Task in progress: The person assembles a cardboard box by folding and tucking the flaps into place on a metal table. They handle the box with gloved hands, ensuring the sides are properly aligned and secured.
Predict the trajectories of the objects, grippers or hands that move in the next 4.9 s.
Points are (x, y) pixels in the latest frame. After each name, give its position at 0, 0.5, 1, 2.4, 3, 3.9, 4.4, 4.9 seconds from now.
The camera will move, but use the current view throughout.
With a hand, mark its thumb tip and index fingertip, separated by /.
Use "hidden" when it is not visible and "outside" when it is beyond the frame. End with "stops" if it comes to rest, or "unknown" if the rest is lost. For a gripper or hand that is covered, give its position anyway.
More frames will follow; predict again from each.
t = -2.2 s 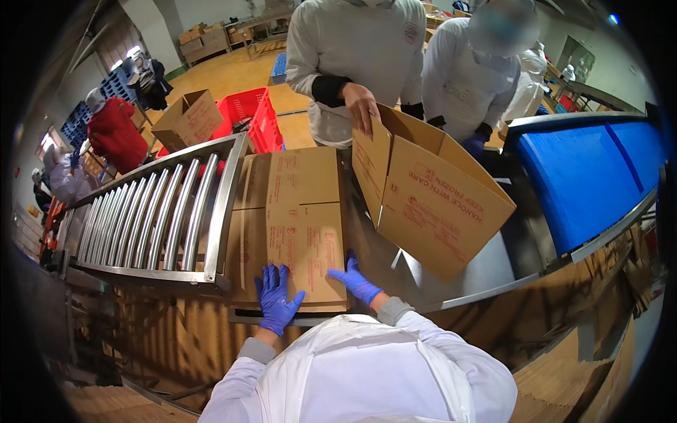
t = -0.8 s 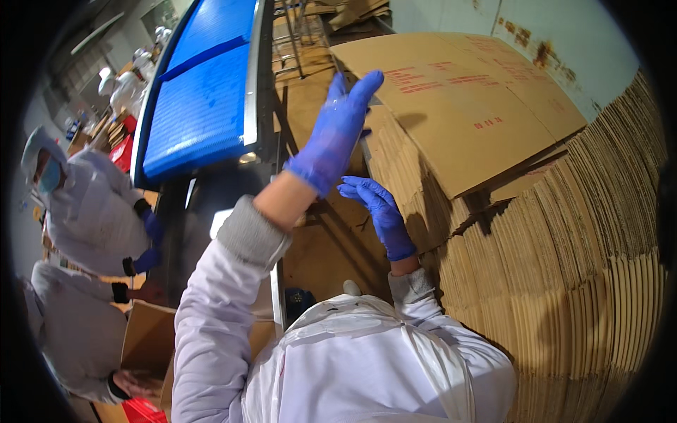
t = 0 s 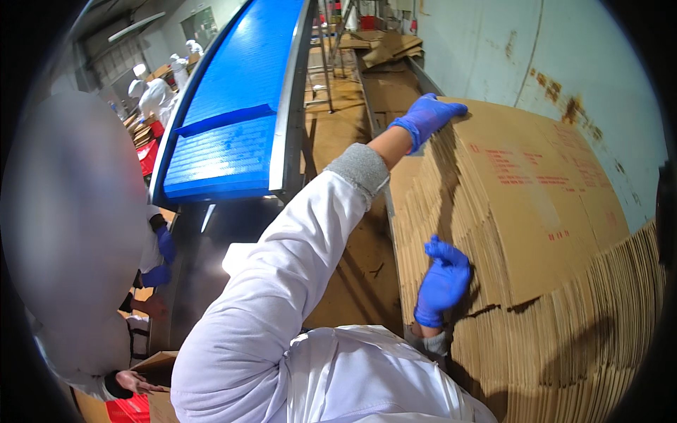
bunch of flattened cardboard boxes: (537, 190) (504, 180) (307, 136) outside stops
left hand: (463, 108)/(450, 107) (419, 123)/(425, 130) (186, 95)/(200, 86) outside outside outside outside outside
right hand: (462, 271)/(438, 247) (487, 275)/(453, 244) (486, 241)/(453, 215) (208, 408)/(206, 402) (204, 403)/(208, 402) (275, 384)/(276, 372) (275, 384)/(275, 376) (271, 384)/(271, 378)

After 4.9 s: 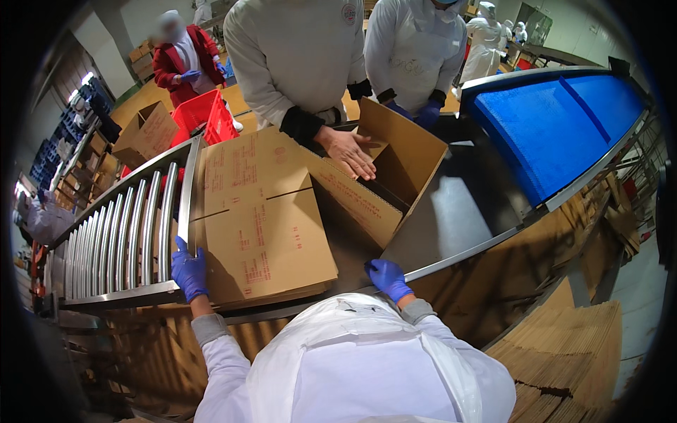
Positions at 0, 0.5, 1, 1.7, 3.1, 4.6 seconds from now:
open brown cardboard box: (381, 178) (372, 170) (356, 152) (385, 198) (392, 200) (401, 179)
left hand: (198, 250)/(176, 236) (200, 254)/(174, 237) (201, 255)/(175, 238) (191, 250)/(172, 237) (384, 210)/(378, 210) (390, 228)/(385, 217)
right hand: (366, 269)/(368, 265) (403, 186)/(403, 186) (365, 166)/(379, 167) (369, 198)/(370, 190) (392, 218)/(390, 211) (456, 179)/(448, 170)

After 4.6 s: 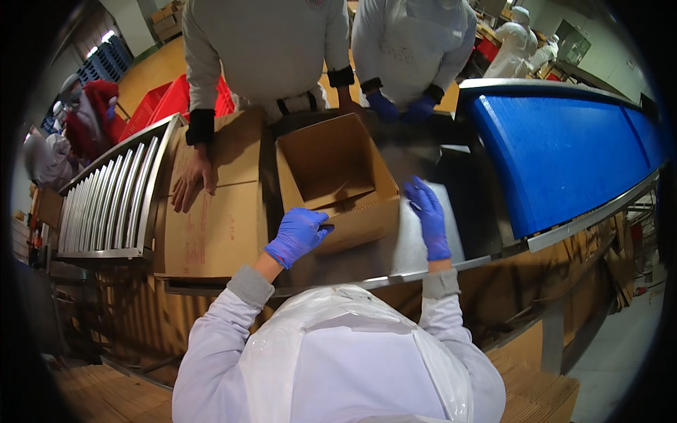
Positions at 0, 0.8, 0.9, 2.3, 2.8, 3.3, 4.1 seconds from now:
open brown cardboard box: (338, 185) (333, 201) (335, 200) (338, 214) (343, 208) (347, 207) (369, 189)
left hand: (329, 233)/(327, 220) (334, 230)/(350, 199) (342, 228)/(360, 194) (332, 223)/(328, 223) (322, 203)/(308, 189) (285, 191)/(285, 185) (357, 231)/(354, 209)
right hand: (420, 193)/(415, 180) (366, 203)/(363, 195) (367, 212)/(363, 205) (337, 229)/(337, 227) (375, 214)/(385, 206) (423, 195)/(413, 190) (419, 187)/(409, 156)

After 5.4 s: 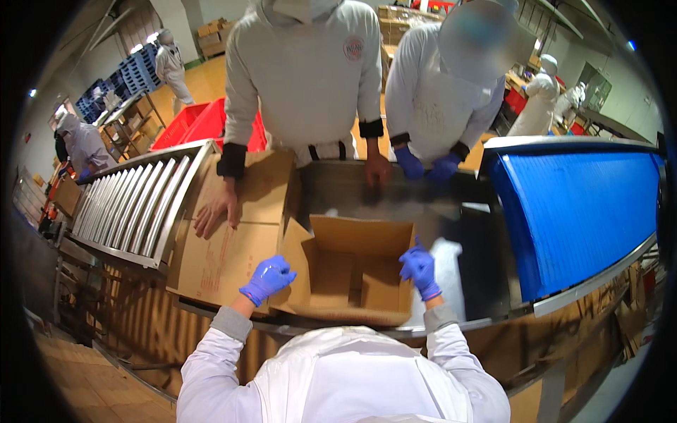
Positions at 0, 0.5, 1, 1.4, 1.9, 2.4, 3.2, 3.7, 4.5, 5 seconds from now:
open brown cardboard box: (349, 270) (339, 280) (331, 281) (339, 276) (334, 273) stops
left hand: (294, 274)/(285, 272) (273, 292)/(271, 261) (312, 284)/(298, 247) (325, 246)/(322, 214) (330, 248)/(325, 216) (336, 247)/(329, 215) (340, 244)/(331, 221) (350, 247)/(345, 219) (355, 261)/(357, 237) (355, 261)/(357, 238)
right hand: (398, 262)/(399, 269) (390, 274)/(397, 253) (349, 320)/(353, 296) (349, 317)/(351, 295) (358, 294)/(369, 269) (374, 296)/(381, 274) (373, 292)/(378, 279) stops

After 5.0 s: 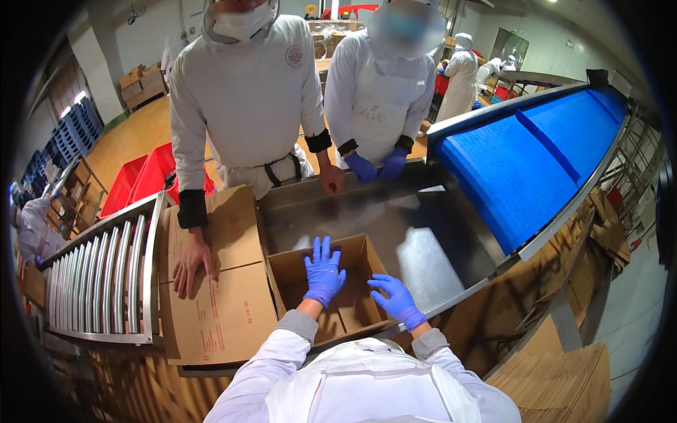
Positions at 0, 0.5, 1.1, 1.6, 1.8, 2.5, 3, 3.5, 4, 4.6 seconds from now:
left hand: (343, 273)/(338, 251) (343, 273)/(338, 251) (343, 272)/(338, 251) (342, 272)/(338, 250) (342, 273)/(339, 250) (342, 273)/(336, 239) (341, 271)/(334, 238) stops
right hand: (373, 295)/(371, 283) (375, 293)/(387, 263) (383, 285)/(406, 259) (383, 285)/(403, 261) (384, 285)/(401, 263) (383, 286)/(398, 264) (383, 286)/(397, 265) (382, 286)/(392, 268) (381, 286)/(390, 269) (379, 287)/(387, 274)

